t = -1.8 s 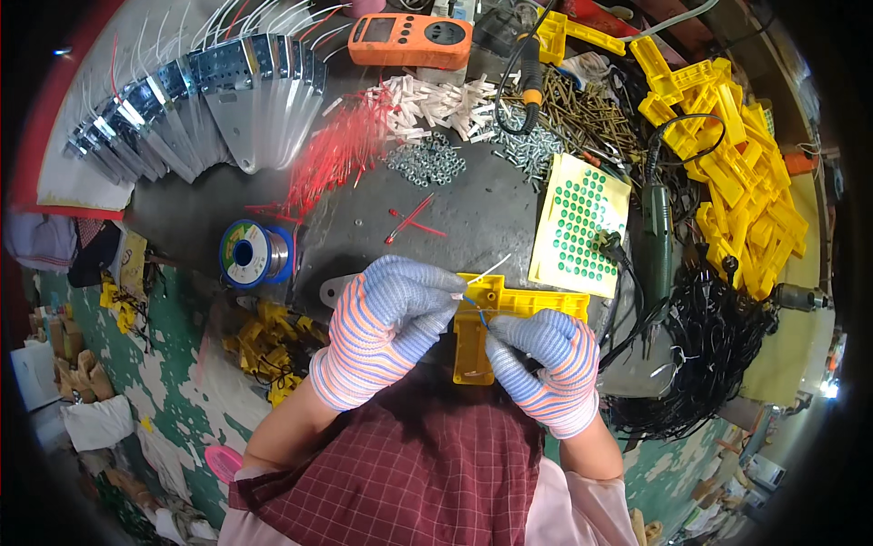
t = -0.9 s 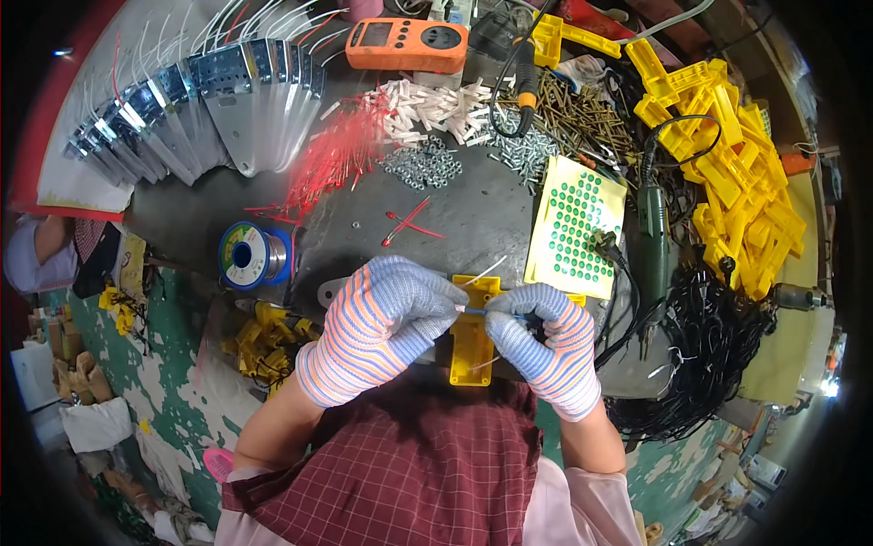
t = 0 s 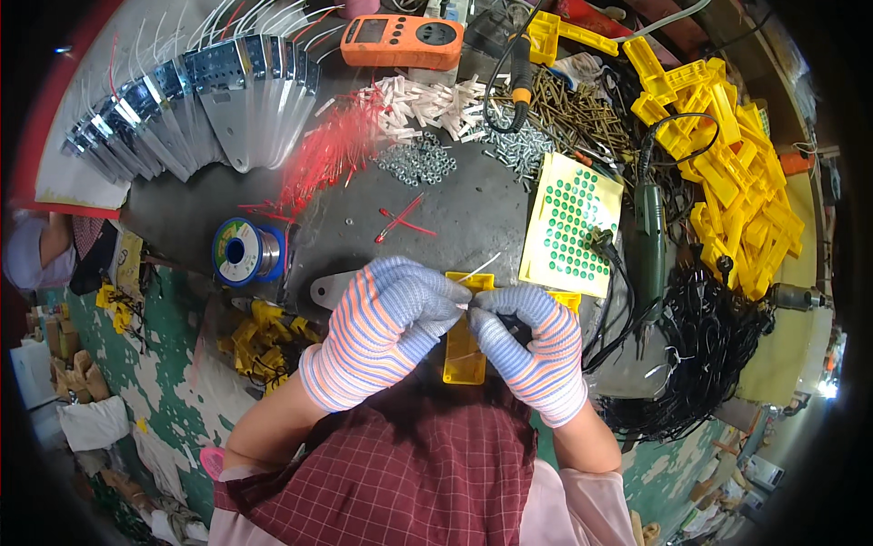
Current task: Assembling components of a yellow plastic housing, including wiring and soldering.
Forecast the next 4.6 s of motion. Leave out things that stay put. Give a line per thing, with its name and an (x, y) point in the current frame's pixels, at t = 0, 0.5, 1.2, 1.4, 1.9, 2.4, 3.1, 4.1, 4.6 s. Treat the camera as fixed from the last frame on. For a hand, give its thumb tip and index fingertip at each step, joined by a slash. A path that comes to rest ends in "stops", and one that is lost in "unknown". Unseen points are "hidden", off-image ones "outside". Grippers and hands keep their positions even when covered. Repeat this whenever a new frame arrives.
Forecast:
black power cord: (610, 328) (614, 324) (609, 330) (606, 333) (596, 343) (599, 338) (600, 348) (616, 330) (618, 332)
white insulating sleeve: (461, 307) (488, 297) (473, 318) (476, 315) (483, 307) (474, 327) hidden hidden hidden
white insulating sleeve: hidden hidden hidden (479, 294) (471, 315) (464, 333) hidden hidden hidden
red-wired indicator LED: (406, 222) (406, 222) (406, 222) (406, 222) (406, 222) (406, 222) (406, 222) (403, 219) (521, 288)
left hand: (453, 317)/(452, 309) (472, 318)/(464, 241) (443, 286)/(440, 275) (471, 304)/(454, 289) (324, 288)/(312, 271) (427, 298)/(428, 288) (283, 353)/(272, 336) (410, 273)/(398, 263) (457, 321)/(446, 305)
right hand: (475, 322)/(477, 311) (504, 322)/(515, 292) (499, 326)/(499, 314) (486, 319)/(478, 311) (476, 329)/(477, 320) (479, 355)/(477, 344) (464, 376)/(464, 362) (493, 332)/(511, 310) (504, 314)/(500, 303)

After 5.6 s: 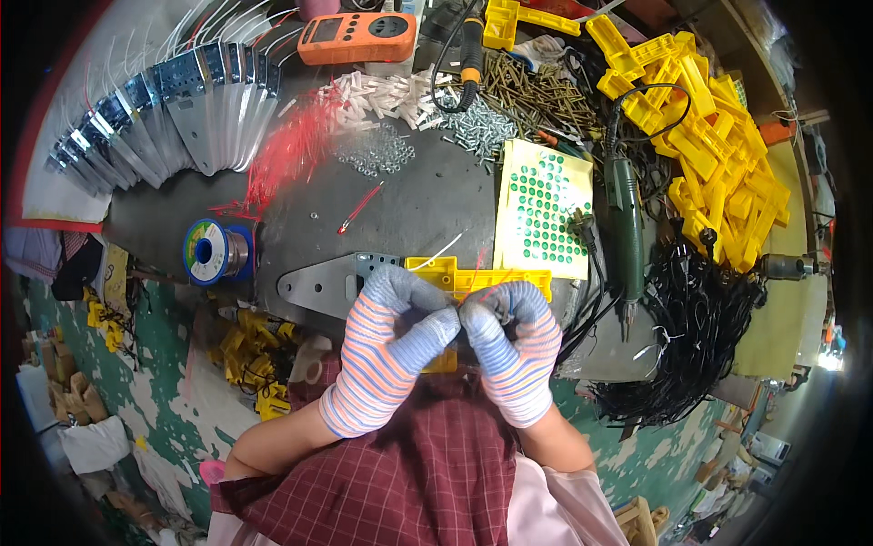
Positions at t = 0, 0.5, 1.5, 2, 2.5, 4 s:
black power cord: (584, 311) (594, 309) (592, 264) (585, 288) (587, 287) (577, 294)
red-wired indicator LED: (471, 289) (487, 357) (474, 315) hidden hidden hidden
left hand: (448, 320)/(431, 303) (456, 348)/(450, 337) (436, 265)/(432, 252) (431, 270)/(431, 256) (441, 271)/(438, 261) (419, 259)/(418, 248)
right hand: (463, 313)/(471, 307) (481, 318)/(475, 310) (499, 302)/(501, 297) (450, 259)/(460, 261) (465, 278)/(467, 253) (451, 260)/(447, 252)

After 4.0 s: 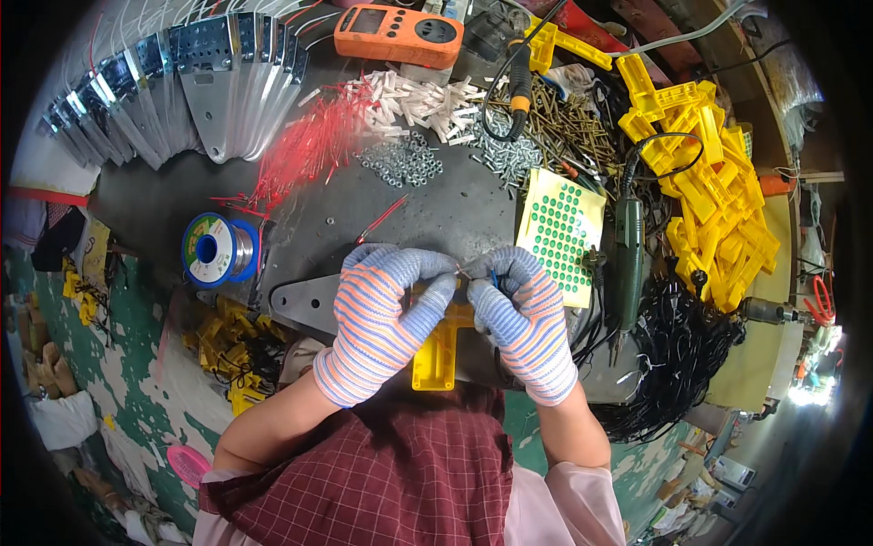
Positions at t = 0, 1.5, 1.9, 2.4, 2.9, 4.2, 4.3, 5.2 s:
black power cord: (592, 330) (555, 377) (548, 387) (559, 377) hidden (594, 339) (594, 339) (516, 362)
left hand: (441, 280)/(442, 269) (445, 291)/(447, 276) (452, 295)/(457, 279) (455, 283)/(451, 269) (469, 283)/(452, 266) (452, 258)/(451, 247) (453, 263)/(451, 252) (446, 315)/(444, 295)
right hand: (476, 286)/(471, 277) (471, 298)/(469, 283) (473, 298)/(471, 275) (472, 277)/(477, 262) (490, 283)/(489, 263) (499, 330)/(498, 305) (485, 330)/(483, 303) (513, 324)/(523, 282)

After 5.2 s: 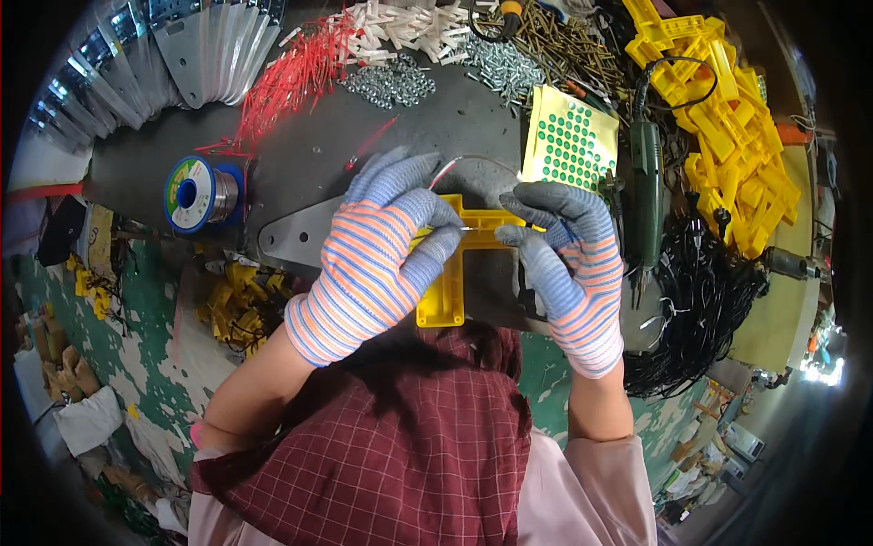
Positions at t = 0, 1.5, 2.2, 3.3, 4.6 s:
yellow T-shaped housing with metal plate: (441, 259) (441, 259) (441, 259) (441, 259) (435, 224)
black power cord: (529, 293) (599, 286) (604, 275) (612, 225) (561, 293)
left hand: (447, 242)/(443, 218) (441, 227)/(432, 210) (449, 237)/(446, 217) (457, 253)/(458, 230) (428, 240)/(427, 220)
right hand: (524, 248)/(532, 198) (477, 244)/(493, 224) (472, 242)/(478, 215) (488, 263)/(493, 239) (551, 280)/(564, 264)

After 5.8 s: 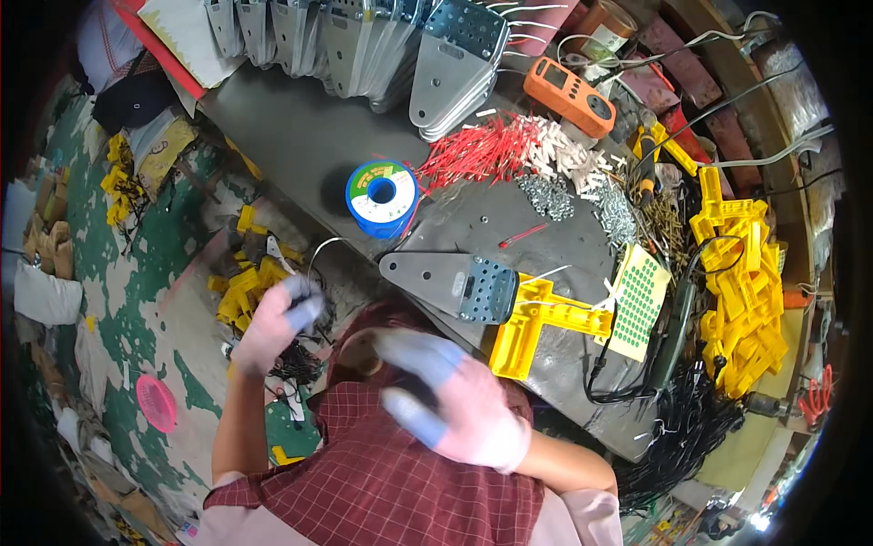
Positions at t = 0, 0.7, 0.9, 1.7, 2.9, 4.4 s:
blue spool of solder wire: (382, 198) (351, 192) (392, 194) stops
black and orange soldering iron: (648, 161) (648, 161) (648, 161) (648, 161) (683, 308) (683, 299)
left hand: (322, 304)/(322, 305) (273, 254)/(272, 242) (439, 343)/(439, 292) (520, 372)/(516, 343) (540, 300)/(536, 292) (543, 299)/(543, 287)
right hand: (387, 401)/(386, 341) (639, 470)/(637, 449) (549, 426)/(553, 411) (554, 352)/(557, 348) (674, 326)/(694, 307) (675, 326)/(694, 304)

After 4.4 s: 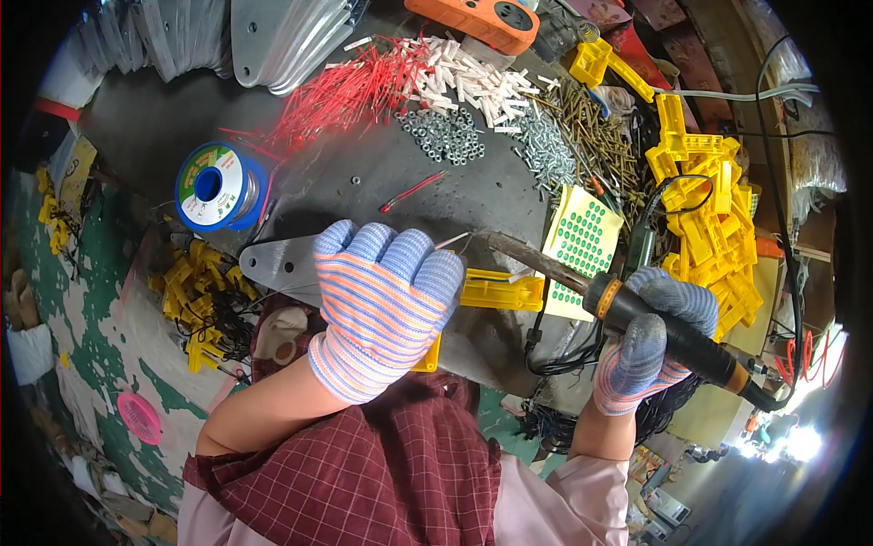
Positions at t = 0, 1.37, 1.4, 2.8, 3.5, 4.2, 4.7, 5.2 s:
yellow T-shaped housing with metal plate: (457, 289) (457, 289) (457, 289) (457, 289) (457, 304) (490, 313) (471, 308) (463, 308)
black power cord: (536, 363) (536, 363) (536, 363) (536, 363) (596, 350) (577, 353) (572, 359) (576, 361)
white insulating sleeve: (521, 276) (521, 276) (521, 276) (521, 276) (520, 270) (479, 301) (483, 305) hidden
white insulating sleeve: (539, 257) (539, 257) (539, 257) (539, 257) (541, 256) (508, 290) (513, 279) (507, 275)
black and orange soldering iron: (638, 314) (622, 359) (622, 359) (685, 144) (575, 87) stops
left hand: (447, 278)/(440, 267) (428, 323)/(430, 315) (428, 323)/(432, 315) (385, 408)/(389, 391) (466, 201)/(470, 195) (471, 291)/(476, 277) (455, 275)/(471, 256) (458, 262)/(459, 244)
right hand: (626, 332)/(657, 292) (621, 376)/(639, 335) (618, 375)/(638, 335) (654, 118)/(676, 110) (533, 279)/(543, 261) (554, 329)/(563, 308) (514, 301)/(513, 292) (519, 299)/(534, 276)

